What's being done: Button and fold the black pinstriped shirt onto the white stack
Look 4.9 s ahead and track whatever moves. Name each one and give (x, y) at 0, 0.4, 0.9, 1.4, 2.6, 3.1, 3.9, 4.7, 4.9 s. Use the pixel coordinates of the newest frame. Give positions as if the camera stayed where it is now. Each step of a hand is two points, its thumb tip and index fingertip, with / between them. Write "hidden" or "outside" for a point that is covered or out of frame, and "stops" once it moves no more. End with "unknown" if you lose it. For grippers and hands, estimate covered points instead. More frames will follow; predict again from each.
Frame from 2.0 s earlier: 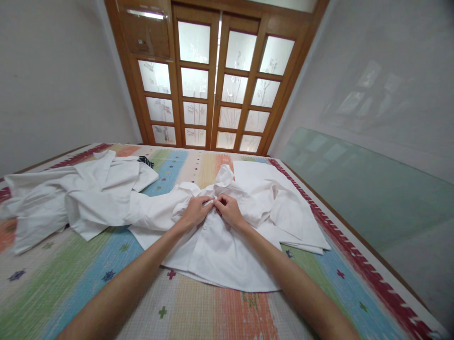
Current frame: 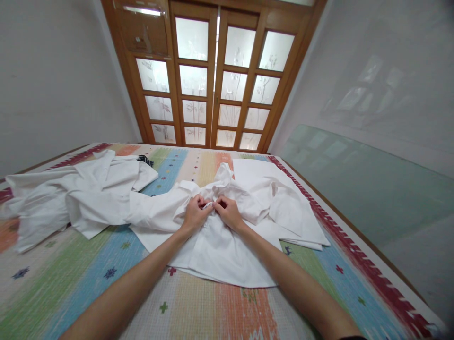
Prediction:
left hand: (211, 205)/(201, 206) (212, 205)/(201, 204) (210, 205)/(200, 204) (212, 205)/(199, 204) (216, 207)/(200, 203) (193, 182)/(189, 179) (197, 180)/(199, 179) (191, 186)/(200, 182) (204, 208)/(217, 203)
right hand: (213, 203)/(216, 208) (212, 205)/(216, 209) (212, 206)/(217, 210) (213, 203)/(216, 208) (216, 203)/(217, 209) (240, 182)/(241, 189) (212, 212)/(214, 219) (212, 206)/(214, 215) (211, 212)/(214, 218)

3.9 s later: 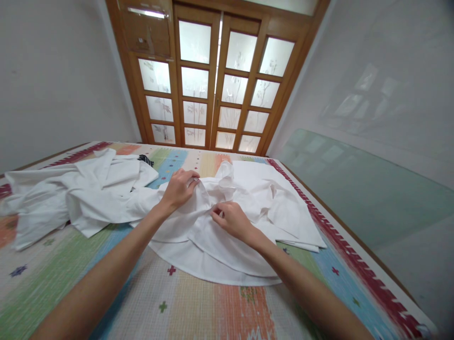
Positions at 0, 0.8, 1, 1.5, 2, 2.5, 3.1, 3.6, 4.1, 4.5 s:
white button-up shirt: (207, 225) (207, 227) (207, 230) (208, 232) (207, 233) (207, 234) (210, 231) (211, 225) (208, 214) (185, 115)
left hand: (198, 181)/(201, 180) (192, 186)/(201, 183) (205, 209)/(218, 203) (209, 214)/(206, 217) (207, 213)/(207, 219) (207, 219)/(206, 225) (201, 217)/(200, 219) (159, 184)/(156, 181) (178, 167)/(179, 162) (200, 119)/(193, 51)
right hand: (213, 213)/(214, 219) (212, 206)/(214, 215) (212, 213)/(214, 218) (215, 213)/(216, 221) (211, 213)/(214, 220) (210, 219)/(213, 227) (222, 214)/(224, 220) (259, 189)/(258, 191) (222, 187)/(220, 178) (200, 92)/(197, 95)

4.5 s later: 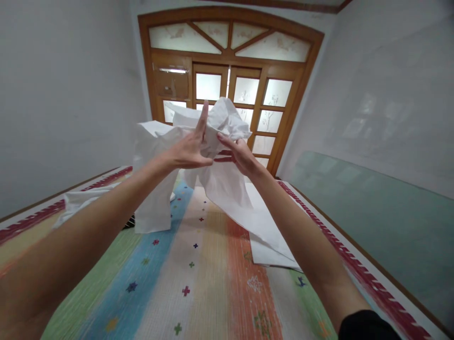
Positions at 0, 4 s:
white button-up shirt: (209, 156) (168, 181)
white button-up shirt: (270, 236) (246, 245)
left hand: (218, 155)/(214, 113) outside
right hand: (218, 138)/(215, 137) (262, 228)/(254, 210)

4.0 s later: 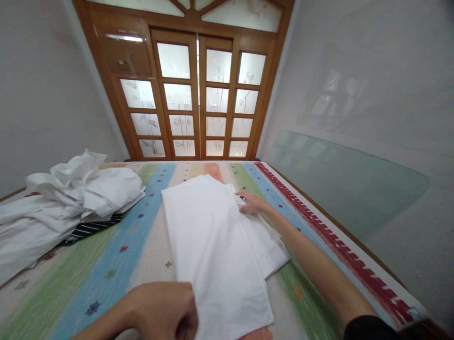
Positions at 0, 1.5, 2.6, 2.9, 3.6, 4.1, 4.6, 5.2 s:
white button-up shirt: (216, 241) (208, 237) (212, 240) (213, 242) (210, 240) (209, 240) (207, 241) (212, 239)
left hand: outside (142, 313)/(143, 305) (204, 199)/(208, 199) (190, 197)/(198, 197) (124, 186)/(124, 193) (96, 187)/(100, 195) (134, 196)/(141, 196) (212, 198)/(209, 199)
right hand: (241, 212)/(233, 195) (257, 196)/(256, 197) (215, 201)/(216, 201) (226, 191)/(233, 201) (273, 203)/(266, 200) (220, 188)/(218, 179) (210, 198)/(212, 194) (217, 194)/(216, 193)

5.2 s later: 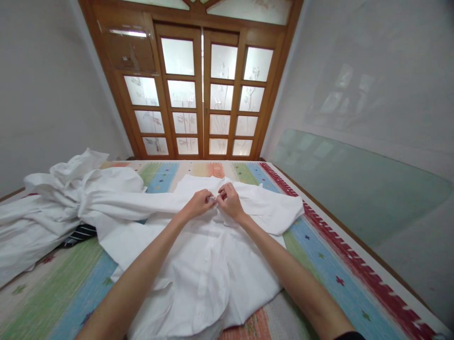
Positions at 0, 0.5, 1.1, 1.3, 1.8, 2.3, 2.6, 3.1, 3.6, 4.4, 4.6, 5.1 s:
left hand: (215, 202)/(213, 202) (216, 207)/(214, 211) (213, 206)/(214, 213) (211, 204)/(214, 210) (214, 204)/(215, 211) (200, 192)/(195, 198) (202, 195)/(199, 198) (216, 209)/(215, 213) (216, 209)/(216, 215) (216, 215)/(217, 220) (217, 215)/(217, 220) (195, 199)/(195, 202)
right hand: (221, 198)/(220, 196) (219, 201)/(220, 206) (218, 204)/(218, 207) (216, 204)/(217, 209) (217, 204)/(219, 208) (230, 187)/(230, 199) (219, 203)/(219, 210) (221, 204)/(221, 214) (217, 209)/(221, 218) (218, 214)/(218, 220) (218, 215)/(218, 221) (240, 195)/(240, 202)

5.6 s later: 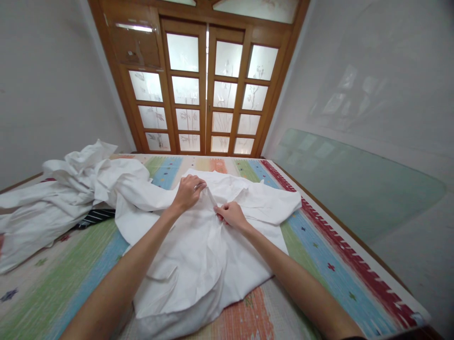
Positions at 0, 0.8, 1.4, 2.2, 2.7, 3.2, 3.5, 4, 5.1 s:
white button-up shirt: (211, 238) (211, 222) (217, 226) (216, 228) (216, 227) (214, 199) (211, 200) (209, 216) (207, 221)
left hand: (205, 185)/(205, 188) (198, 178)/(203, 172) (220, 199)/(218, 205) (220, 203)/(221, 208) (217, 206)/(224, 208) (195, 170)/(192, 171) (199, 162)/(194, 165) (187, 172)/(186, 175) (215, 199)/(212, 198)
right hand: (214, 208)/(219, 220) (223, 186)/(224, 194) (224, 195)/(225, 203) (220, 201)/(221, 207) (223, 201)/(224, 207) (255, 169)/(254, 175) (232, 171)/(230, 171) (233, 218)/(242, 217) (217, 190)/(219, 198)

